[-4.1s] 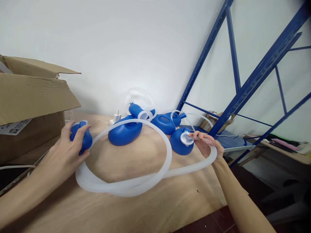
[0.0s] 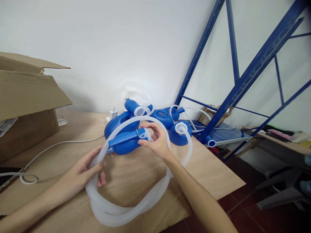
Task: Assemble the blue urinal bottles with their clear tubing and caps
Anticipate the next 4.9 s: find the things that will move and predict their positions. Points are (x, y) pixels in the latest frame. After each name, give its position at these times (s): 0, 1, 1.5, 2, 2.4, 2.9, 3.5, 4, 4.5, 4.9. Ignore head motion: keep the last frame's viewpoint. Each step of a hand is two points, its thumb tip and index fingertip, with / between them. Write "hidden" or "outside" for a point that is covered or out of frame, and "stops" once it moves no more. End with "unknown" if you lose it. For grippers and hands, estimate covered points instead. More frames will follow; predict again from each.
blue urinal receiver cup with handle: (127, 142) (195, 98) (195, 108) (195, 118) stops
clear corrugated tube: (134, 212) (166, 113) (170, 115) (174, 117) stops
blue urinal bottle: (120, 126) (120, 126) (120, 126) (120, 126) (120, 126) (107, 130) (110, 129) (109, 130) (107, 164) (109, 168)
blue urinal receiver cup with handle: (133, 107) (133, 107) (133, 107) (133, 107) (133, 107) (133, 107) (125, 107) (123, 107) (126, 125) (124, 130)
translucent cap with attached ring: (139, 112) (139, 112) (139, 112) (139, 112) (139, 112) (139, 112) (131, 112) (129, 114) (143, 132) (142, 138)
clear corrugated tube: (147, 111) (147, 111) (147, 111) (147, 111) (147, 111) (144, 112) (146, 110) (147, 110) (143, 114) (149, 117)
right hand: (138, 140)/(143, 127) (210, 93)/(213, 95) unknown

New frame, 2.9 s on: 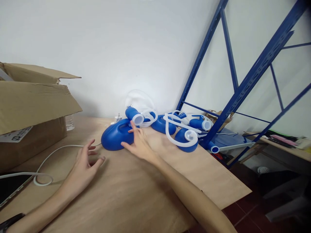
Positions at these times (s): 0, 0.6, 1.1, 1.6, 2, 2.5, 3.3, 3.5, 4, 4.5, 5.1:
blue urinal bottle: (118, 136) (119, 135) (118, 136) (120, 169) (122, 172) (109, 150) (102, 156) stops
blue urinal receiver cup with handle: (134, 115) (133, 114) (132, 114) (138, 132) (139, 137) (152, 126) (149, 141) (143, 138) (137, 129) (133, 133) (138, 139)
translucent cap with attached ring: (138, 120) (137, 118) (136, 120) (151, 138) (152, 144) (167, 128) (153, 146) (154, 145) (144, 138) (134, 146) (150, 158)
clear corrugated tube: (150, 118) (151, 116) (152, 116) (148, 120) (155, 124) (145, 116) (149, 123) (148, 123) (146, 119) (143, 122) (150, 124)
left hand: (105, 152)/(95, 138) (105, 152)/(92, 137) (105, 153)/(92, 136) (116, 172)/(107, 141) (120, 177)/(119, 154) (96, 149)/(99, 135) (140, 148)/(144, 132) (139, 142)/(140, 126) (133, 135)/(136, 119) (129, 138)/(134, 122) (134, 143)/(142, 128)
right hand: (123, 141)/(131, 121) (133, 121)/(137, 111) (127, 124)/(133, 110) (140, 139)/(146, 126) (139, 144)/(148, 131) (160, 128)/(166, 121) (137, 151)/(152, 138) (141, 147)/(159, 139) (149, 141)/(146, 134) (134, 145)/(137, 139) (141, 155)/(141, 151)

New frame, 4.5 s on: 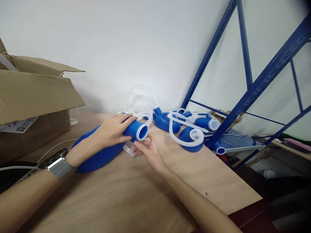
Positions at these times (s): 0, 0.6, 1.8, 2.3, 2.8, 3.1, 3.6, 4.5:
blue urinal receiver cup with handle: (135, 129) (138, 135) (135, 132) (134, 132) (134, 132) (132, 133) (146, 152) (147, 155)
translucent cap with attached ring: (135, 142) (151, 156) (145, 144) (140, 137) (148, 148) (149, 146) hidden hidden
clear corrugated tube: (145, 118) (151, 120) (149, 118) (150, 119) (150, 118) (151, 119) (155, 127) (158, 130)
left hand: (131, 134)/(136, 119) (136, 140)/(144, 125) (132, 138)/(139, 122) (133, 140)/(139, 123) (131, 136)/(140, 122) (130, 137)/(139, 122) (137, 148)/(157, 138) (141, 132)/(143, 136)
right hand: (136, 142)/(139, 136) (142, 153)/(142, 149) (140, 146)/(143, 154) (137, 146)/(137, 140) (151, 153)/(143, 150) (148, 145)/(150, 134) (146, 137)/(139, 132) (136, 154)/(135, 136)

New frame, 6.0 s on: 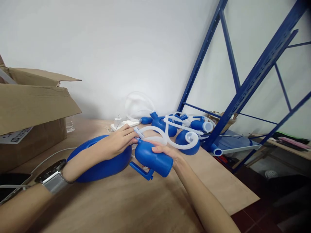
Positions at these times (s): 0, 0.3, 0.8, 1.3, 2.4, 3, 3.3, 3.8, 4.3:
blue urinal bottle: (101, 161) (101, 161) (101, 161) (101, 161) (101, 161) (90, 157) (91, 158) (92, 157) (94, 158)
blue urinal receiver cup with handle: hidden (150, 162) (146, 156) (147, 160) (163, 159) stops
clear corrugated tube: (155, 136) (155, 136) (155, 136) (155, 137) (146, 134) (149, 133) (148, 134) (141, 135) (145, 134)
left hand: (137, 140)/(140, 141) (137, 138)/(134, 147) (136, 138)/(127, 150) (137, 138)/(127, 151) (127, 123)/(124, 129) (115, 128)/(120, 133) (116, 129)/(117, 135) (117, 129)/(119, 136) (119, 131)/(119, 138)

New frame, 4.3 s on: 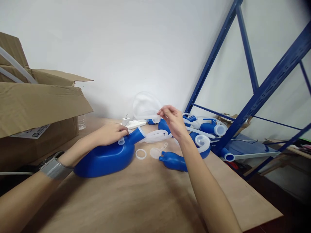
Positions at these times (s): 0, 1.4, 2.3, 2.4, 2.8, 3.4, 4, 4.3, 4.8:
clear corrugated tube: (155, 135) (136, 128) stops
left hand: (128, 131)/(127, 137) (129, 132)/(128, 137) (128, 134)/(128, 138) (127, 134)/(128, 138) (127, 134)/(128, 138) (127, 136)/(128, 138) (128, 140)/(128, 139) stops
right hand: (163, 105)/(162, 110) (139, 126)/(139, 127) (137, 124)/(140, 129) (138, 125)/(139, 129) (145, 141)/(144, 138) (142, 147)/(149, 146) (139, 132)/(151, 143) (140, 131)/(153, 141) (147, 146)/(151, 146)

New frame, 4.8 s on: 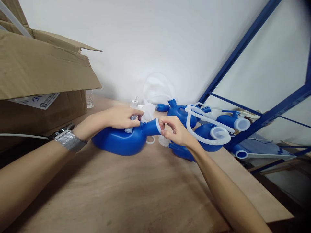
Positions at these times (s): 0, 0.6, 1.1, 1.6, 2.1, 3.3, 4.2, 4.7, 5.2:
right hand: (161, 131)/(165, 132) (164, 135)/(165, 134) (164, 136)/(165, 135) (162, 134)/(162, 135) (163, 134)/(157, 123) (164, 135)/(159, 131) (166, 135)/(159, 130) (165, 134)/(157, 131) (166, 134)/(160, 134)

